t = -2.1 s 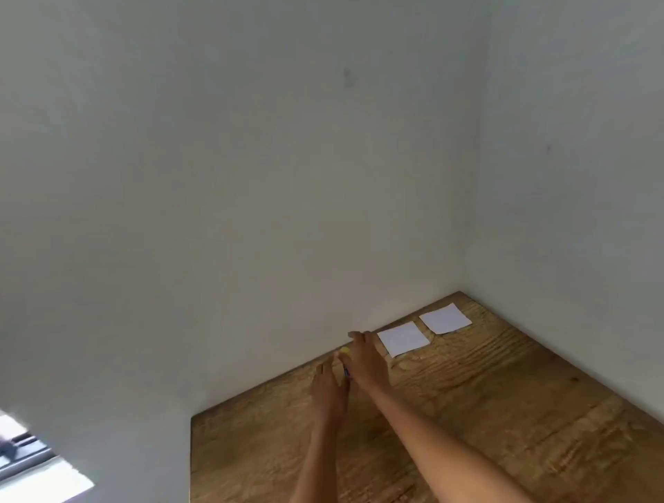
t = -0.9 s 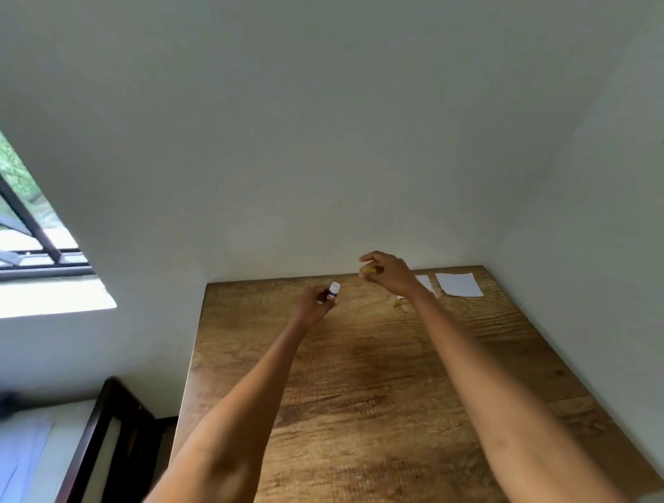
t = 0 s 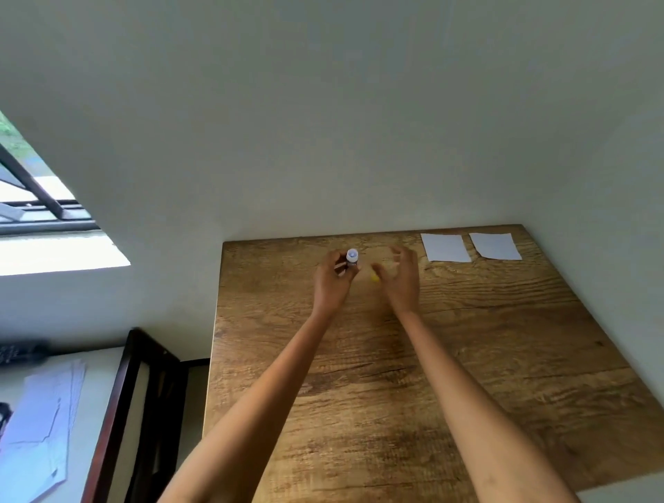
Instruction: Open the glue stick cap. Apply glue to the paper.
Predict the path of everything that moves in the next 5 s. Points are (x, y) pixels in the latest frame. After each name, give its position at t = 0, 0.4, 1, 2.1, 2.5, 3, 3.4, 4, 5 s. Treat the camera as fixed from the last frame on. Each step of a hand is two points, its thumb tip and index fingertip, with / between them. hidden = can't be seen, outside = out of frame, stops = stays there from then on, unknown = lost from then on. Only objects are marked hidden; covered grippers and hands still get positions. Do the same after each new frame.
blue glue stick: (349, 261) (325, 239) (331, 243) (336, 221) (335, 225) (337, 236) (342, 242) (333, 235) (317, 216)
left hand: (357, 265)/(349, 254) (331, 242)/(327, 231) (332, 248)/(331, 235) (342, 224)/(337, 214) (342, 229)/(340, 216) (343, 238)/(344, 225) (348, 242)/(348, 229) (339, 235)/(342, 223) (321, 211)/(323, 202)
right hand: (371, 261)/(385, 247) (335, 254)/(321, 245) (334, 250)/(314, 241) (347, 235)/(331, 223) (344, 240)/(327, 228) (347, 244)/(330, 238) (350, 246)/(329, 247) (342, 242)/(317, 238) (325, 221)/(304, 245)

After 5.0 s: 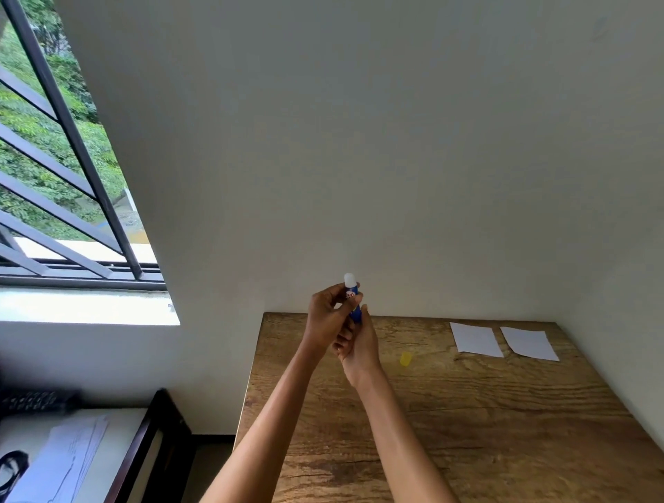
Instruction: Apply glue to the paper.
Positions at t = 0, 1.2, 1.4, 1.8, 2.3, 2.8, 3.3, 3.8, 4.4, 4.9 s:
blue glue stick: (353, 298) (346, 254) (345, 263) (337, 295) (337, 319) stops
white paper square: (476, 340) (476, 340) (476, 340) (476, 340) (476, 340) (476, 340) (476, 340) (474, 337) (446, 334) (340, 365)
left hand: (358, 295)/(360, 287) (352, 252)/(358, 242) (351, 262)/(357, 252) (338, 302)/(343, 288) (327, 324)/(332, 306) (320, 323)/(327, 313) (430, 331)/(431, 321) (462, 334)/(463, 332) (426, 331)/(430, 333) (320, 358)/(308, 353)
right hand: (360, 303)/(340, 324) (355, 266)/(333, 278) (352, 274)/(335, 285) (331, 309)/(334, 297) (335, 326)/(334, 322) (335, 332)/(342, 317) (441, 337)/(445, 329) (480, 349)/(493, 339) (465, 333)/(473, 327) (362, 357)/(374, 349)

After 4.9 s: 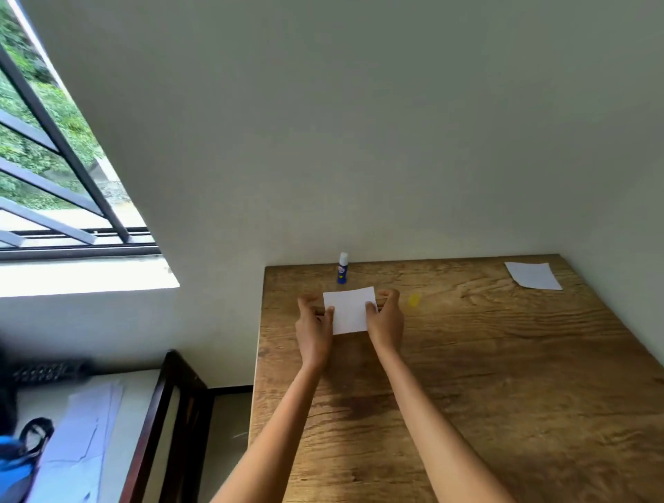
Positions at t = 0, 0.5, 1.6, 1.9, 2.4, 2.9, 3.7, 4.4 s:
blue glue stick: (342, 269) (342, 269) (352, 287) (338, 283) (325, 284) (327, 285) (358, 282) (375, 277)
white paper square: (350, 310) (343, 310) (333, 313) (333, 313) (333, 313) (333, 313) (333, 313) (338, 308)
left hand: (329, 305)/(317, 302) (325, 317)/(323, 306) (323, 316)/(321, 307) (323, 315)/(323, 311) (322, 315)/(321, 314) (322, 314)/(322, 314) (325, 317)/(322, 310) (316, 314)/(318, 310)
right hand: (371, 301)/(383, 293) (360, 294)/(371, 285) (347, 286)/(350, 286) (333, 279)/(340, 285) (316, 280)/(331, 278) (318, 283)/(332, 280) (352, 279)/(364, 281) (369, 273)/(377, 282)

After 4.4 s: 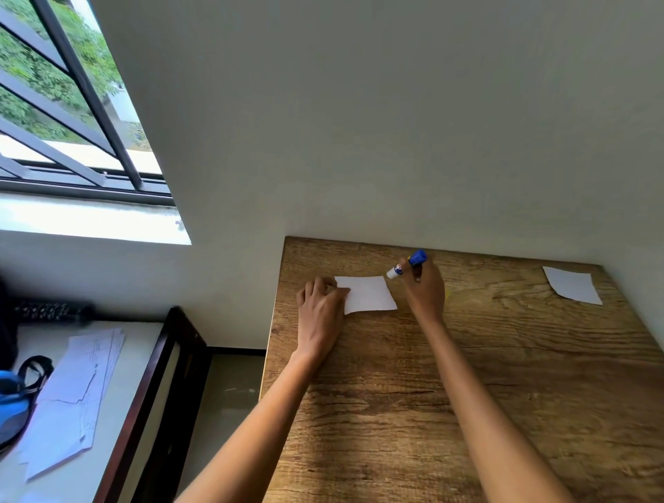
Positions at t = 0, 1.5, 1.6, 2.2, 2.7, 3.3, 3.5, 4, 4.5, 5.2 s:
blue glue stick: (407, 264) (397, 278) (400, 281) (404, 272) (389, 265) (394, 286) (397, 296) (412, 286) (410, 275) (386, 264)
left hand: (338, 296)/(341, 292) (373, 309)/(371, 288) (371, 308)/(371, 288) (382, 314)/(374, 291) (378, 315)/(372, 289) (368, 312)/(370, 290) (363, 311)/(369, 291) (366, 314)/(370, 293) (378, 318)/(373, 296) (374, 316)/(367, 293)
right hand: (402, 260)/(407, 270) (389, 277)/(400, 279) (392, 280)/(403, 283) (398, 269)/(407, 272) (383, 263)/(395, 262) (385, 285)/(396, 287) (388, 295)/(401, 299) (404, 283)/(411, 293) (405, 272)/(411, 281) (381, 262)/(391, 267)

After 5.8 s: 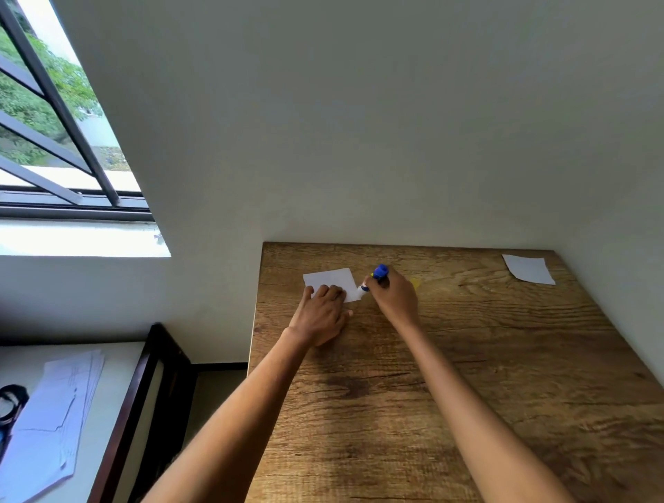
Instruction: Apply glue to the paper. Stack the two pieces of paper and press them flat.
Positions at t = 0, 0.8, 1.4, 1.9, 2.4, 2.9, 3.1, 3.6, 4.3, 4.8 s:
blue glue stick: (372, 280) (411, 241) (407, 247) (410, 261) (417, 280) (415, 248) (409, 245) (409, 250) stops
left hand: (351, 309)/(343, 290) (397, 239)/(401, 235) (396, 240)/(404, 243) (403, 253)/(402, 244) (403, 271)/(421, 267) (411, 258)/(414, 251) (408, 254)/(410, 244) (398, 260)/(407, 242) (476, 261)/(480, 254) (512, 257)/(513, 259)
right hand: (366, 278)/(375, 284) (403, 246)/(409, 240) (401, 254)/(406, 244) (409, 265)/(420, 247) (436, 264)/(431, 258) (425, 262)/(421, 249) (410, 257)/(410, 246) (404, 259)/(406, 247) (463, 263)/(465, 257) (533, 274)/(551, 267)

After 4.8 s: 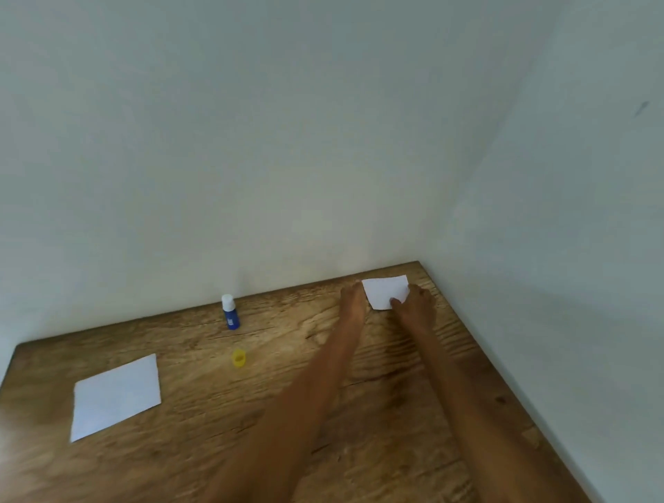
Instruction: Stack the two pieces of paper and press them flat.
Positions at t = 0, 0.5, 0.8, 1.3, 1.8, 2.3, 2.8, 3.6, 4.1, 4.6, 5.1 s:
white paper square: (386, 291) (383, 301) (350, 317) (204, 380) (121, 384) (119, 406) (116, 366) (105, 394) (113, 395) stops
left hand: (361, 289)/(367, 288) (369, 291)/(358, 289) (332, 313)/(314, 301) (168, 390)/(163, 378) (75, 389)/(81, 377) (89, 371)/(106, 358) (80, 381)/(79, 372) (72, 388)/(62, 378) (77, 390)/(71, 377) (82, 393)/(74, 374) (92, 414)/(86, 382)
right hand: (392, 299)/(411, 286) (406, 296)/(409, 288) (378, 308)/(378, 308) (243, 372)/(249, 360) (158, 372)/(154, 381) (123, 366)/(132, 365) (152, 361)/(154, 364) (146, 390)/(149, 400) (149, 397)/(163, 394) stops

